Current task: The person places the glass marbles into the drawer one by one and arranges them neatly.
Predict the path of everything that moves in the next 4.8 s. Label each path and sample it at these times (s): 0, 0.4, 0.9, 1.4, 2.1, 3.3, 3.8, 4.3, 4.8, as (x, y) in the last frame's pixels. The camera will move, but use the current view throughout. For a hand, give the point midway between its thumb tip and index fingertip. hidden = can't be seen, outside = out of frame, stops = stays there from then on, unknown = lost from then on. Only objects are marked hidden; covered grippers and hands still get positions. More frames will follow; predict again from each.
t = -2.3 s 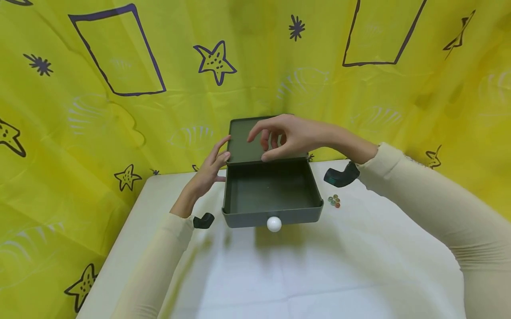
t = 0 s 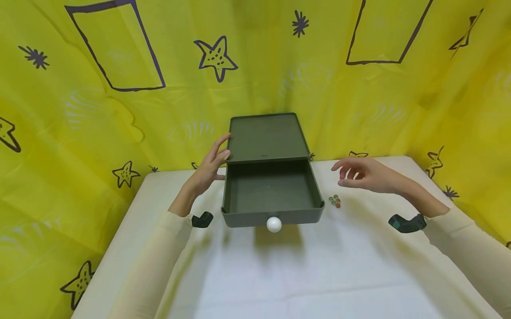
red glass marble: (338, 206) (338, 206) (338, 206) (338, 204) (338, 202) (341, 201) (347, 192) (350, 169) (349, 143)
right hand: (341, 180) (340, 187) (339, 196) (337, 203) (343, 202) (346, 202) (352, 193) (355, 172) (354, 148)

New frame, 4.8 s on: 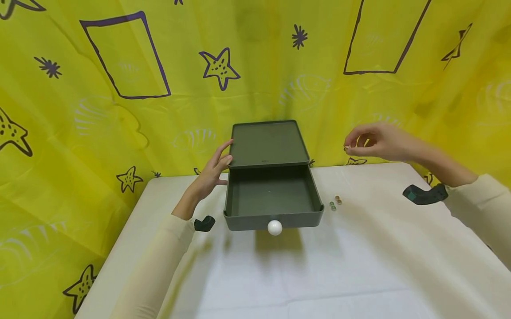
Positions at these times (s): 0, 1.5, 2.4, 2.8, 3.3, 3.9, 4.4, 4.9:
red glass marble: (347, 148) (306, 135) (256, 161) (244, 174) (243, 178) (246, 208) hidden hidden
right hand: (352, 153) (313, 139) (261, 165) (249, 177) (247, 180) (244, 178) (255, 163) (280, 156)

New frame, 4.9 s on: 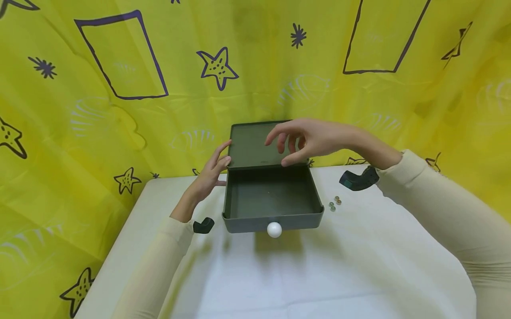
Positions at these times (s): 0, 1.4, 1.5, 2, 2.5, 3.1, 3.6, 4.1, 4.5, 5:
right hand: (279, 156) (355, 172) (356, 174) (347, 182) (345, 194) (344, 203) (345, 203) (345, 204) (345, 204) (349, 198)

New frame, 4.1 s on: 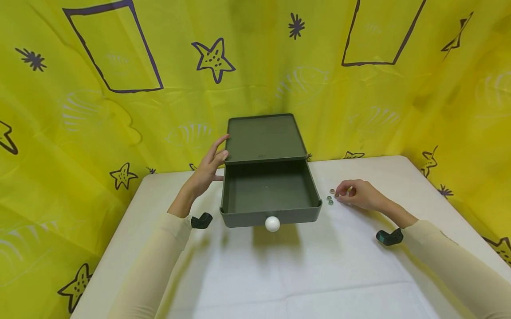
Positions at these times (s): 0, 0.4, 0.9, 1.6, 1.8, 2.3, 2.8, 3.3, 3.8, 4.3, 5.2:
amber glass marble: (336, 195) (337, 195) (342, 190) (348, 164) (349, 154) (347, 134) (337, 129) (313, 134) (285, 144) (261, 153) (243, 168)
right hand: (343, 198) (343, 198) (347, 193) (353, 167) (355, 157) (354, 138) (344, 133) (320, 137) (292, 146) (266, 157) (248, 170)

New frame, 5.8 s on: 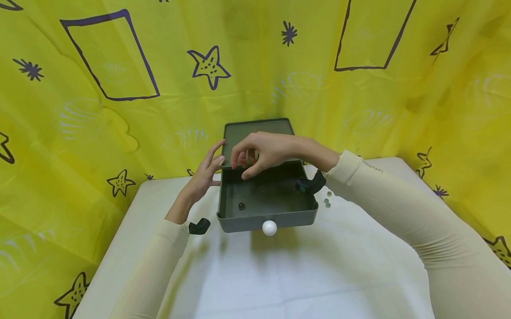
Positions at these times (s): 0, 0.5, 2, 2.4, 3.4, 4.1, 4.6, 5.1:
right hand: (243, 174) (247, 168) (332, 152) (341, 160) (335, 179) (333, 192) (333, 195) (334, 196)

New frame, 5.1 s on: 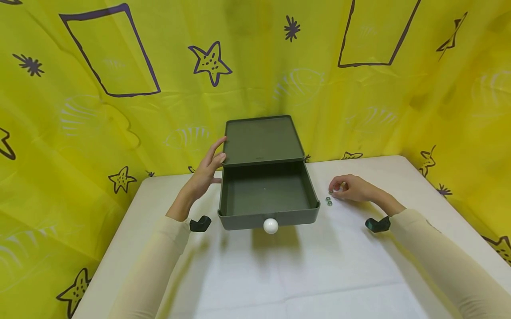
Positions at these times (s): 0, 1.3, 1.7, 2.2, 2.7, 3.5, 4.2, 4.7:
green glass marble: (331, 191) (333, 191) (336, 181) (335, 154) (340, 113) (298, 117) (250, 149) (240, 173)
right hand: (336, 194) (340, 192) (341, 184) (342, 157) (347, 117) (305, 121) (257, 152) (246, 175)

